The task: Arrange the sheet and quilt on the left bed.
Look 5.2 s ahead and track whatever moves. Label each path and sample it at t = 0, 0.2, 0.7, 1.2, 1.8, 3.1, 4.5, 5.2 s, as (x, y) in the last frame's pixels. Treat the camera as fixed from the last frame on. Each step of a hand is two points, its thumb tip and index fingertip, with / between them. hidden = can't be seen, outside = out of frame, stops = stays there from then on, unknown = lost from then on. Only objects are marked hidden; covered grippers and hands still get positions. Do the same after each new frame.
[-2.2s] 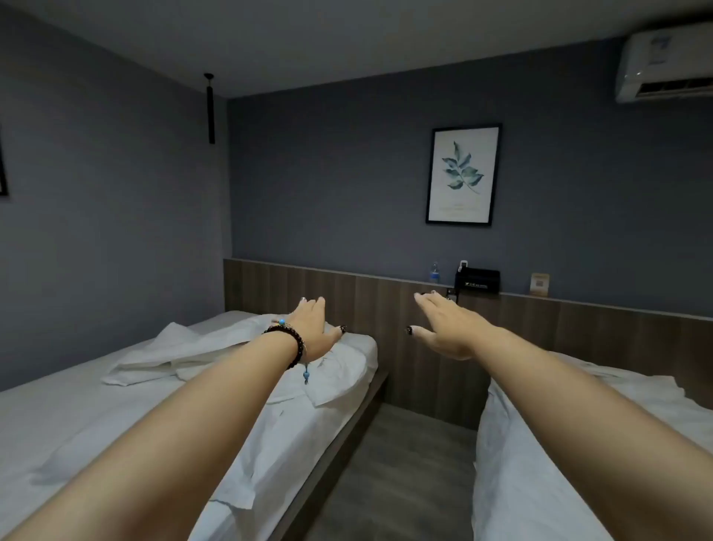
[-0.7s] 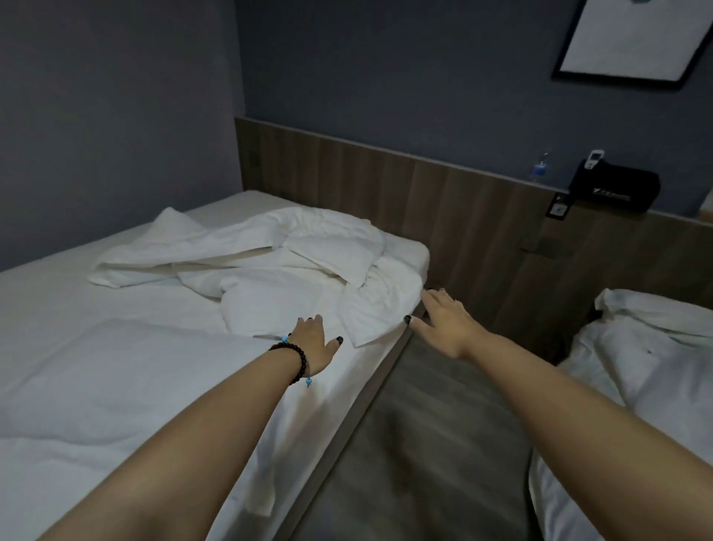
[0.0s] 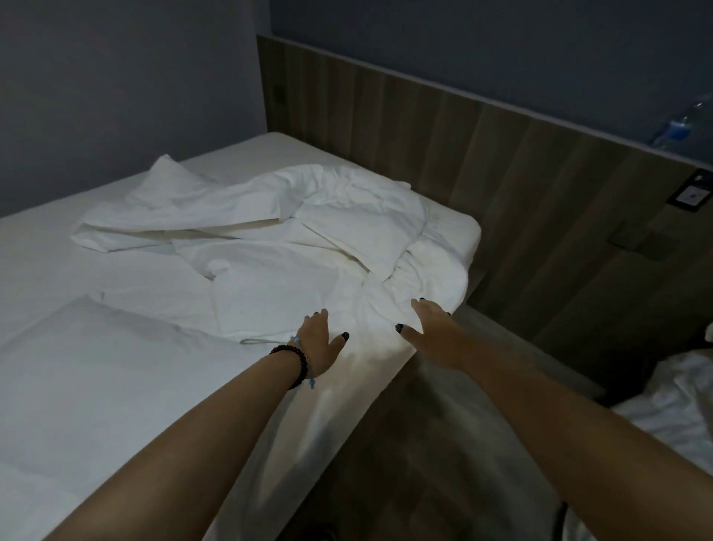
white quilt: (295, 229) (295, 229) (295, 229) (295, 229) (319, 221) (292, 270) (175, 420) (32, 458)
left hand: (345, 333)/(322, 310) (348, 299)/(325, 279) (371, 258)/(344, 246) (386, 247)/(349, 265) (373, 217)/(375, 220) (246, 344)/(253, 358) unknown
right hand: (399, 324)/(413, 297) (399, 293)/(414, 272) (419, 249)/(426, 235) (424, 239)/(426, 234) (402, 232)/(400, 235) (318, 360)/(330, 351) outside outside

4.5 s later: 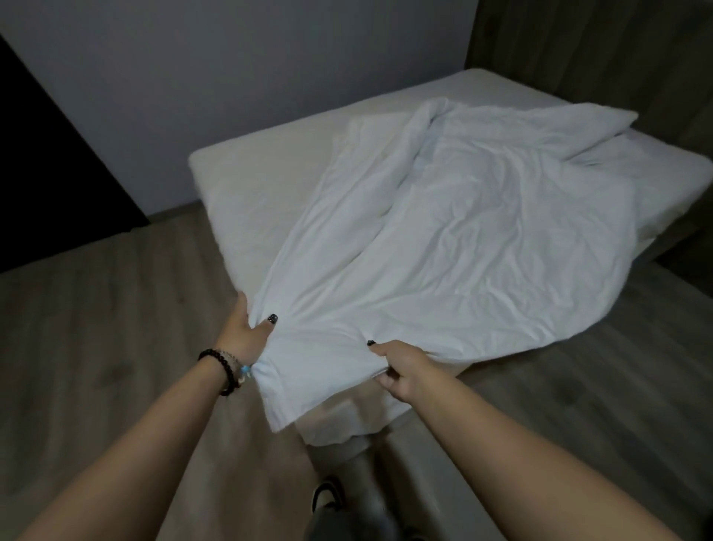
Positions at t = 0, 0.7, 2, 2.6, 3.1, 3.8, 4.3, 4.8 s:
white quilt: (474, 229) (431, 214) (434, 215) (413, 211) (403, 226) (404, 207) (403, 208) (369, 207)
left hand: (277, 312)/(246, 287) (289, 296)/(296, 282) (300, 231)/(308, 248) (323, 236)/(324, 256) (300, 208)/(306, 214) (268, 180)/(274, 186) (283, 168)/(287, 170) (206, 187)/(208, 182)
right hand: (363, 354)/(364, 350) (323, 266)/(336, 257) (331, 262)/(333, 239) (332, 256)/(323, 245) (295, 234)/(317, 233) (267, 213)/(267, 215) (257, 252)/(250, 250) (231, 148)/(241, 165)

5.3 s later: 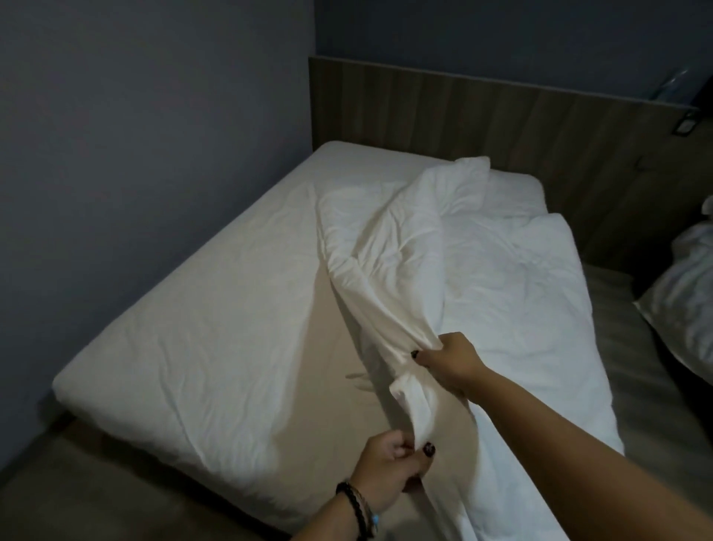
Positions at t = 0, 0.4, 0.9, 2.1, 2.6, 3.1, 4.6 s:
white quilt: (474, 307) (465, 302) (456, 305) (481, 309) (481, 300) (429, 291) (275, 263)
left hand: (436, 453)/(430, 452) (385, 305)/(403, 328) (360, 253)/(346, 253) (432, 353)/(430, 352) (387, 203)/(380, 216) (210, 184)/(231, 189) outside
right hand: (417, 356)/(429, 364) (443, 339)/(462, 355) (458, 359)/(445, 367) (402, 262)/(413, 271) (411, 324)/(454, 254) (317, 210)/(326, 213) outside/(8, 214)

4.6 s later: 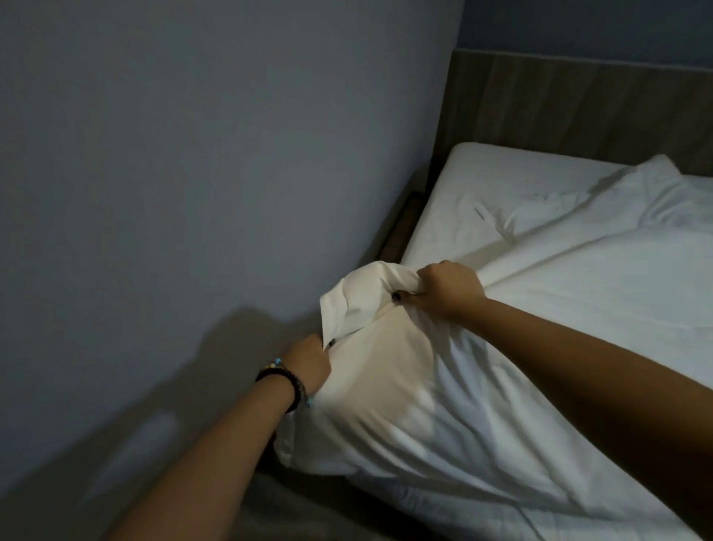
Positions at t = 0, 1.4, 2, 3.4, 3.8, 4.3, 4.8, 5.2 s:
white quilt: (546, 307) (583, 355) (583, 355) (674, 363) outside outside outside outside
left hand: (323, 345)/(325, 350) (528, 454)/(530, 449) outside outside outside outside outside outside
right hand: (393, 292)/(426, 290) outside/(636, 506) outside outside outside outside outside unknown

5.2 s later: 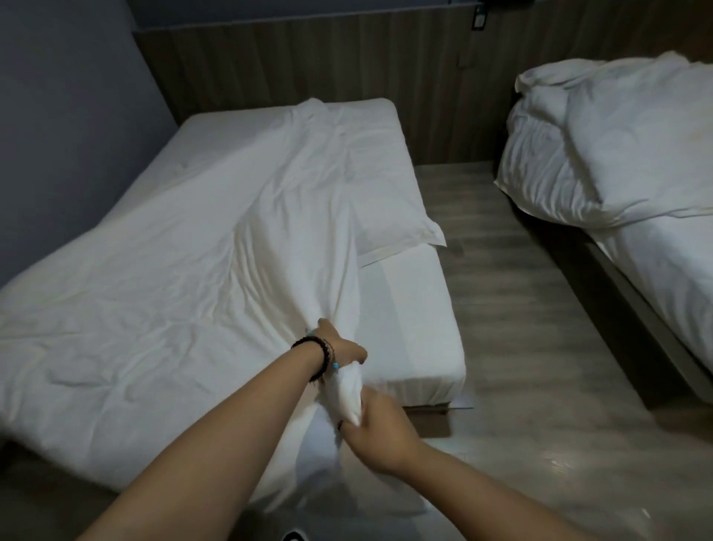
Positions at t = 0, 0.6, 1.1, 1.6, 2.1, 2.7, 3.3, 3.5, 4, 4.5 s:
white quilt: (228, 284) (267, 189) stops
left hand: (361, 357)/(325, 333) (375, 343)/(359, 323) (420, 252)/(404, 228) (524, 208)/(505, 191) (553, 173)/(538, 161) (503, 111)/(485, 102) (479, 80)/(462, 75) (453, 81)/(436, 76) (393, 78)/(374, 76) (360, 104)/(341, 103)
right hand: (347, 420)/(349, 410) (420, 342)/(416, 308) (459, 241)/(460, 214) (562, 197)/(556, 181) (584, 165)/(573, 155) (530, 103)/(519, 90) (507, 71)/(494, 60) (480, 70)/(468, 62) (415, 72)/(403, 67) (374, 89)/(360, 91)

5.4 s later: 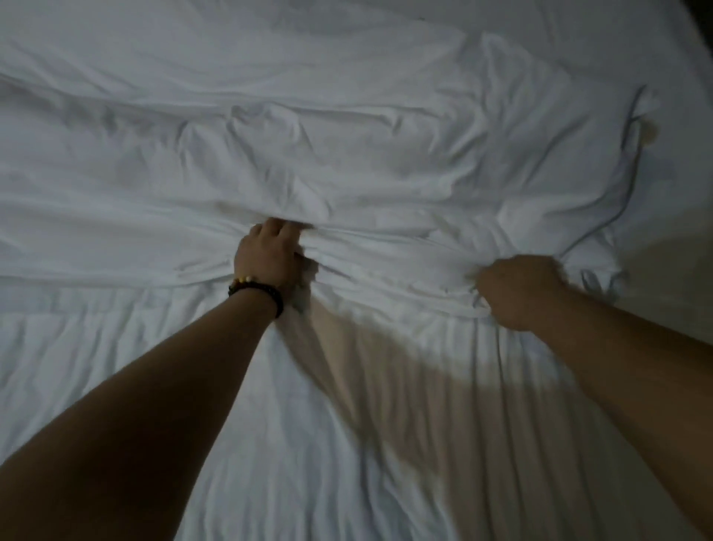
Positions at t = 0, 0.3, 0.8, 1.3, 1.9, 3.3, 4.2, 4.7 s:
white quilt: (256, 151) (218, 156) (161, 156) (179, 201) (233, 303) (138, 185) stops
left hand: (299, 254)/(295, 226) (287, 316)/(276, 298) (274, 411)/(200, 428) outside outside unknown
right hand: (493, 298)/(487, 284) (520, 323)/(511, 295) outside/(710, 430) outside outside unknown

